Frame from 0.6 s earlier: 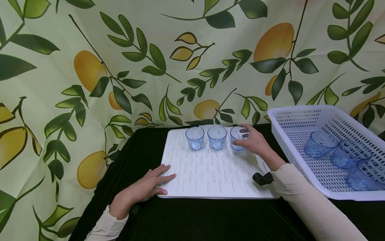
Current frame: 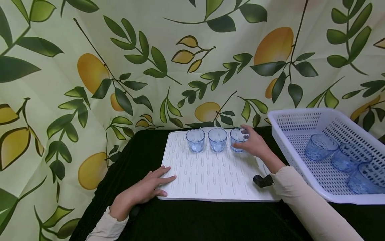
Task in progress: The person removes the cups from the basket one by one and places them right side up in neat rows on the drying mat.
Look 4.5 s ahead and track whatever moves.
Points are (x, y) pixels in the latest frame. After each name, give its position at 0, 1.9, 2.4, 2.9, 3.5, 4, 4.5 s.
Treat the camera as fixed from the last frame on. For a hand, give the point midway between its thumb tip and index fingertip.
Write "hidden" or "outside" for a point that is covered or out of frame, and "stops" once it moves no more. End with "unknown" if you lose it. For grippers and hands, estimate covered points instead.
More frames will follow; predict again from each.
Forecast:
blue glass cup: (367, 179) hidden hidden (352, 177) (340, 176) stops

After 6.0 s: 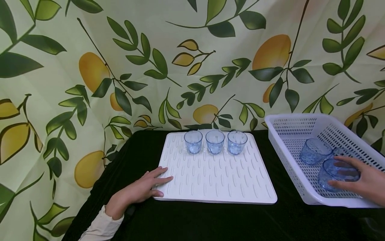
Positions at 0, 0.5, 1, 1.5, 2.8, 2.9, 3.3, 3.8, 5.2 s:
blue glass cup: (337, 175) (339, 174) (339, 173) (336, 172) (320, 156) (317, 156) (303, 157) (283, 159) (236, 163)
right hand: (338, 170) (339, 168) (340, 164) (339, 164) (321, 148) (318, 149) (304, 153) (281, 156) (232, 162)

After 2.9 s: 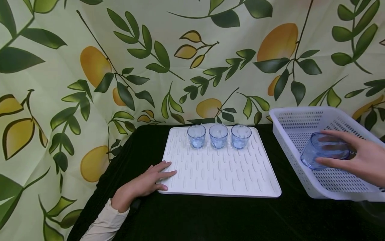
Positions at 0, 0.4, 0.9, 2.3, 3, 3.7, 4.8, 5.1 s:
blue glass cup: (323, 151) (309, 151) (288, 154) (240, 158) (218, 160) (206, 159) (195, 157) (195, 158)
right hand: (325, 144) (310, 148) (286, 151) (236, 157) (214, 159) (203, 156) (193, 155) (193, 155)

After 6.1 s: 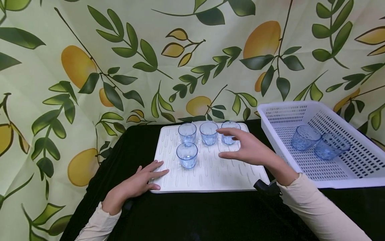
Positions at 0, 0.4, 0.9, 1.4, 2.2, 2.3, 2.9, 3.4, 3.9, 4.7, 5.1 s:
blue glass cup: (305, 138) (305, 138) (305, 138) (305, 138) (300, 138) (298, 138) (296, 137) (294, 137) (292, 135) (293, 132) (294, 128)
right hand: (220, 143) (253, 129) (284, 118) (300, 122) (299, 133) (296, 133) (295, 134) (293, 136) (290, 134) (291, 130) (294, 125)

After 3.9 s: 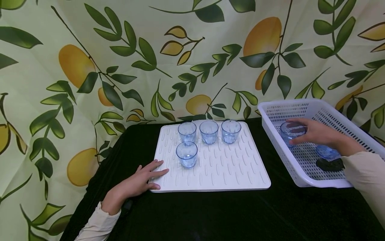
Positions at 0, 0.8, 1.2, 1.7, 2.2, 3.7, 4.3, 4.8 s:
blue glass cup: (293, 134) (294, 131) (295, 126) (297, 122) (294, 122) (262, 139) (251, 146) (244, 151)
right hand: (291, 132) (292, 129) (295, 124) (297, 119) (293, 118) (260, 136) (249, 145) (242, 150)

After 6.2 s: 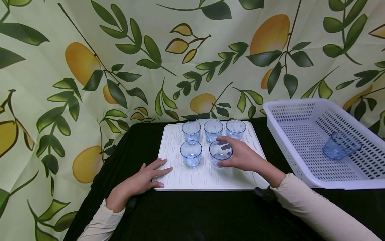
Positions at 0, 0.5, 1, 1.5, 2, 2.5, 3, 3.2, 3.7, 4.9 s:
right hand: (219, 153) (214, 152) (214, 150) (213, 151) (214, 151) (217, 150) (245, 136) (261, 136) (304, 137) (351, 134)

